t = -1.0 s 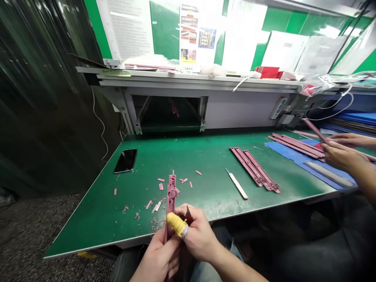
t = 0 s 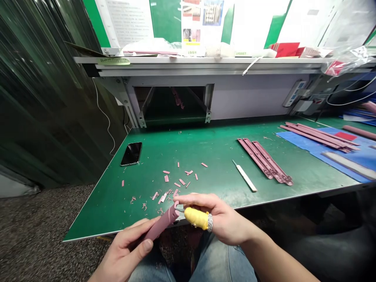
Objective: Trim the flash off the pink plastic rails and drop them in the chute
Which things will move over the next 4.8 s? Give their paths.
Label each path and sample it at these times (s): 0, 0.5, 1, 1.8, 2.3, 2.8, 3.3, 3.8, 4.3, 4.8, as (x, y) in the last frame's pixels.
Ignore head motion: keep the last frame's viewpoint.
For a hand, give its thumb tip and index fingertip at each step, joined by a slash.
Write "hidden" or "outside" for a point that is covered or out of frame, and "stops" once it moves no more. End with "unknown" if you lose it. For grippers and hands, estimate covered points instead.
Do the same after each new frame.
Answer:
pink plastic rail: (147, 237) (111, 228) (147, 237) (162, 240) (140, 225) (154, 231) (162, 232) (158, 231) (163, 233) (152, 232)
red-handled trimming knife: (191, 210) (186, 211) (191, 192) (178, 206) (171, 226) (174, 205) (191, 187) (184, 185) (179, 183) outside
left hand: (152, 237)/(160, 220) (126, 232)/(128, 222) (151, 217)/(151, 207) (164, 208)/(169, 208) (137, 182)/(145, 185) (155, 191)/(161, 185) (164, 201)/(169, 208) (169, 210)/(167, 198) (168, 210)/(171, 204) (158, 190)/(159, 183)
right hand: (188, 215)/(174, 202) (186, 217)/(170, 199) (188, 199)/(178, 187) (175, 207)/(182, 209) (169, 240)/(165, 223) (174, 209)/(169, 201) (188, 185)/(183, 176) unknown

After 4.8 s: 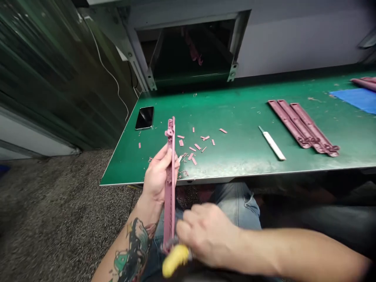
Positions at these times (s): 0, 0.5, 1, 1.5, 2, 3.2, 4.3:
pink plastic rail: (170, 186) (164, 190) (180, 192) (180, 191) (180, 191) (89, 156) (132, 172)
red-handled trimming knife: (175, 241) (198, 158) (196, 148) (195, 153) (195, 153) (180, 207) (212, 191)
left hand: (174, 150)/(175, 143) (168, 152)/(169, 140) (181, 173)/(185, 162) (179, 179)/(182, 167) (179, 181)/(183, 169) (78, 163)/(99, 127) (138, 180)/(167, 158)
right hand: (181, 241)/(188, 235) (202, 166)/(191, 161) (186, 154)/(187, 160) (188, 158)/(186, 169) (189, 161)/(184, 167) (186, 212)/(175, 207) (189, 199)/(189, 200)

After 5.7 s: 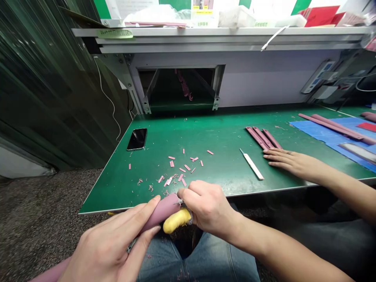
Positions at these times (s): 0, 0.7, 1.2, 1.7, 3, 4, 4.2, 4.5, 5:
pink plastic rail: (115, 244) (160, 234) (155, 187) (160, 186) (160, 188) (175, 187) (173, 188) (171, 184) (173, 184)
red-handled trimming knife: (183, 203) (191, 190) (172, 228) (170, 242) (194, 254) (175, 231) (186, 216) (190, 211) (203, 236)
left hand: (152, 232)/(161, 201) (176, 234)/(171, 200) (152, 169)/(154, 170) (156, 169)/(159, 171) (148, 169)/(151, 162) (176, 173)/(174, 162) (175, 172)/(174, 161) (170, 168)/(170, 157) (167, 159)/(167, 148)
right hand: (178, 203)/(186, 205) (181, 192)/(184, 201) (164, 265)/(171, 230) (164, 250)/(178, 245) (182, 262)/(178, 276) (179, 239)/(171, 225) (188, 225)/(183, 210) (192, 212)/(183, 216) (193, 244)/(199, 249)

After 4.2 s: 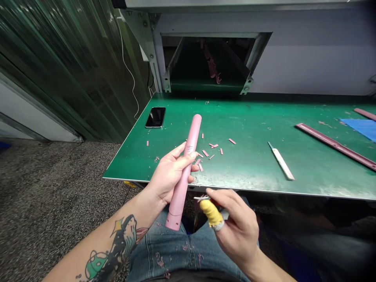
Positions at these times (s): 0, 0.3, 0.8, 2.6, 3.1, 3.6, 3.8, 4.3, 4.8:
pink plastic rail: (184, 171) (182, 167) (185, 167) (348, 150) stops
pink plastic rail: (213, 68) (213, 68) (213, 68) (209, 57) (221, 125) (212, 177) (203, 185) (177, 187) (187, 194)
red-handled trimming knife: (206, 199) (209, 196) (217, 221) (224, 71) (281, 140) (239, 172) (237, 168) (221, 164) (222, 167)
left hand: (198, 153)/(196, 142) (194, 147)/(193, 137) (195, 136)/(193, 124) unknown
right hand: (206, 209)/(204, 193) (212, 197)/(201, 198) (207, 226)/(210, 232) (214, 75)/(216, 77) (260, 142)/(253, 150) (214, 173)/(209, 185) (217, 163)/(209, 169) (222, 168)/(214, 163) (216, 176)/(213, 167)

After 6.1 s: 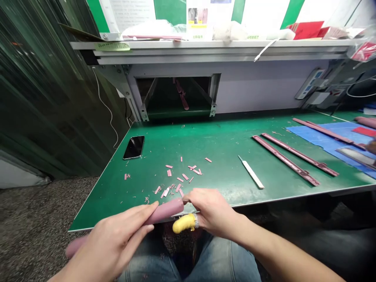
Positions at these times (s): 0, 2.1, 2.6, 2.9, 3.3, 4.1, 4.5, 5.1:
pink plastic rail: (126, 226) hidden (158, 243) (156, 241) (155, 238) (158, 233) (153, 245) (139, 218)
red-handled trimming knife: (189, 212) (183, 209) (180, 185) (179, 188) (167, 220) (178, 175) (167, 206) (208, 226)
right hand: (180, 219)/(183, 204) (181, 208)/(180, 205) (175, 195)/(178, 187) (181, 191)/(185, 193) (168, 223)/(176, 225) (167, 189)/(176, 177) (164, 210)/(176, 206) (203, 208)/(200, 218)

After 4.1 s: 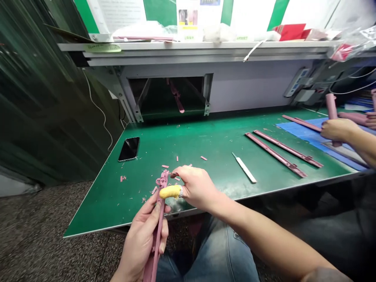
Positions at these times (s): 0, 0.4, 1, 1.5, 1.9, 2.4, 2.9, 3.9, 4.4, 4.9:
pink plastic rail: (156, 233) (151, 245) (137, 220) (154, 238) (158, 243) (157, 241) (131, 243) (69, 213) (117, 235) (101, 206)
red-handled trimming knife: (175, 175) (164, 206) (206, 223) (179, 196) (175, 184) (176, 189) (184, 211) (167, 252) (182, 215) (170, 228)
left hand: (162, 204)/(163, 193) (161, 197)/(161, 185) (137, 174)/(137, 166) (158, 213)/(161, 198) (160, 219)/(166, 203) (160, 223)/(164, 214) (125, 194)/(136, 196) (86, 224)/(136, 186) (148, 242)/(168, 218) (133, 243)/(167, 228)
right hand: (164, 189)/(172, 178) (162, 210)/(174, 206) (200, 206)/(197, 216) (182, 205)/(175, 203) (169, 203)/(178, 197) (164, 199)/(166, 202) (180, 220)/(170, 206) (155, 273)/(155, 242) (185, 229)/(177, 230) (167, 232)/(179, 232)

